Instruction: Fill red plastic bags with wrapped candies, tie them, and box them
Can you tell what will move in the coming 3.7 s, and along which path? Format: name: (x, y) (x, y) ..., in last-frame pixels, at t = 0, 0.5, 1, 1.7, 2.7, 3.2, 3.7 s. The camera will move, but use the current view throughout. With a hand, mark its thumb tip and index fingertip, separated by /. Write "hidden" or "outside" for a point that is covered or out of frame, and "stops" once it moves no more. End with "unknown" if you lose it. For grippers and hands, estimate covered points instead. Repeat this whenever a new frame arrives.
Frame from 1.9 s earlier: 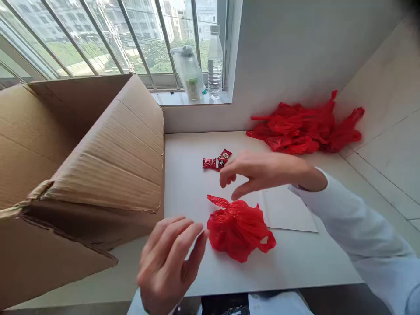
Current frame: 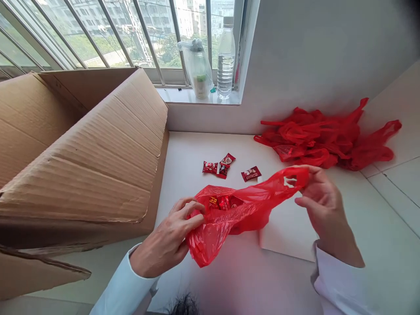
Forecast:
red plastic bag of candies: (233, 213) (221, 220) (227, 226) (229, 224) (227, 222) (230, 218) (234, 215)
left hand: (196, 225)/(210, 232) (198, 256)/(217, 240) (208, 237)/(203, 248) (206, 230)/(218, 216) (212, 235)/(211, 233) (218, 223)/(213, 224) (214, 210)/(214, 204)
right hand: (296, 197)/(298, 173) (246, 219)/(241, 204) (243, 225)/(247, 226) (228, 217)/(236, 210) (233, 232)/(232, 220) (243, 217)/(246, 213) (270, 211)/(254, 200)

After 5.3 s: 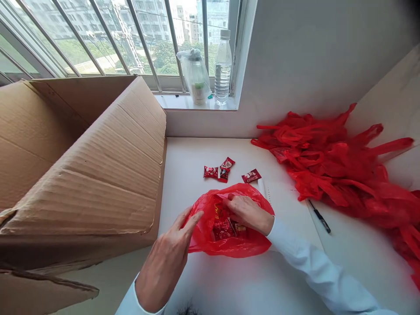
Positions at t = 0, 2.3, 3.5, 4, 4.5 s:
red plastic bag of candies: (228, 223) (233, 235) (241, 238) stops
left hand: (183, 232)/(207, 210) (194, 225)/(190, 225) (202, 244)/(194, 230) (205, 245)/(198, 232) (202, 245)/(198, 234)
right hand: (230, 211)/(227, 210) (238, 223)/(225, 221) (266, 240)/(266, 253) (253, 240)/(244, 228) (271, 249)/(267, 257)

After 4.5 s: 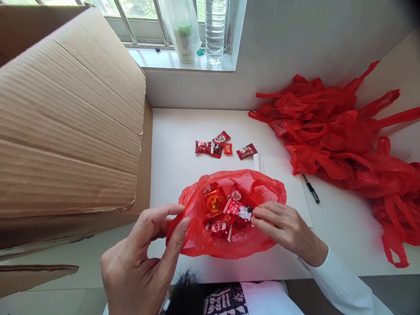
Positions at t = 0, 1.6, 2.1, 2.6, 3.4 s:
red plastic bag of candies: (228, 215) hidden (220, 216) (226, 221) (220, 219)
red and white wrapped candy: (238, 210) (231, 153) (238, 153) (238, 153) hidden
right hand: (260, 221)/(255, 228) (241, 163)/(237, 164) (260, 194)/(250, 192) (302, 196)/(304, 198) (240, 241)/(221, 218)

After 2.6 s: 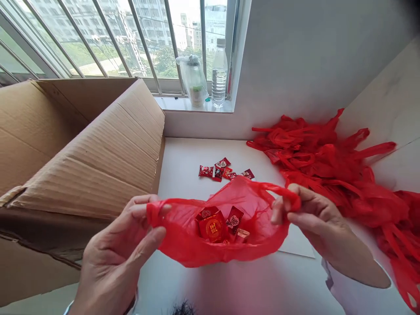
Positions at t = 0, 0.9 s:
red plastic bag of candies: (222, 227) (216, 220)
left hand: (167, 222)/(163, 212) (219, 209)/(232, 221)
right hand: (282, 212)/(283, 213) (226, 228)/(216, 217)

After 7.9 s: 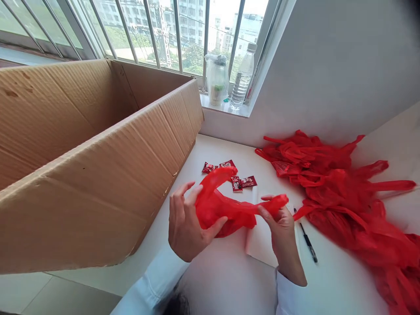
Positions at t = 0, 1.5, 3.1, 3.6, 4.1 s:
red plastic bag of candies and snacks: (224, 210) (221, 229) (220, 217) (221, 214) (222, 211)
large red snack packet with white picture: hidden hidden hidden (223, 216) (225, 205)
left hand: (220, 213)/(205, 191) (205, 255)/(204, 232) unknown
right hand: (260, 208)/(262, 202) (240, 242)/(239, 211) (251, 210)/(253, 214) (236, 227)/(225, 199) (236, 206)/(233, 204)

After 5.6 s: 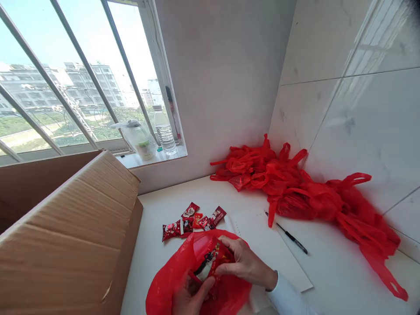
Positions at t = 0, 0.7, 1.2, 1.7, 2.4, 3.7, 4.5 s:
red plastic bag of candies and snacks: (197, 278) (207, 295) (209, 306) (205, 296) (206, 294) (197, 276) (197, 278)
large red snack packet with white picture: (211, 262) (228, 264) (237, 313) (229, 292) (226, 279) hidden hidden
right hand: (214, 271)/(213, 257) (238, 265)/(224, 266) (248, 302)/outside (230, 309)/(224, 301) (224, 279)/(235, 281) (207, 287)/(197, 254) (216, 270)/(206, 254)

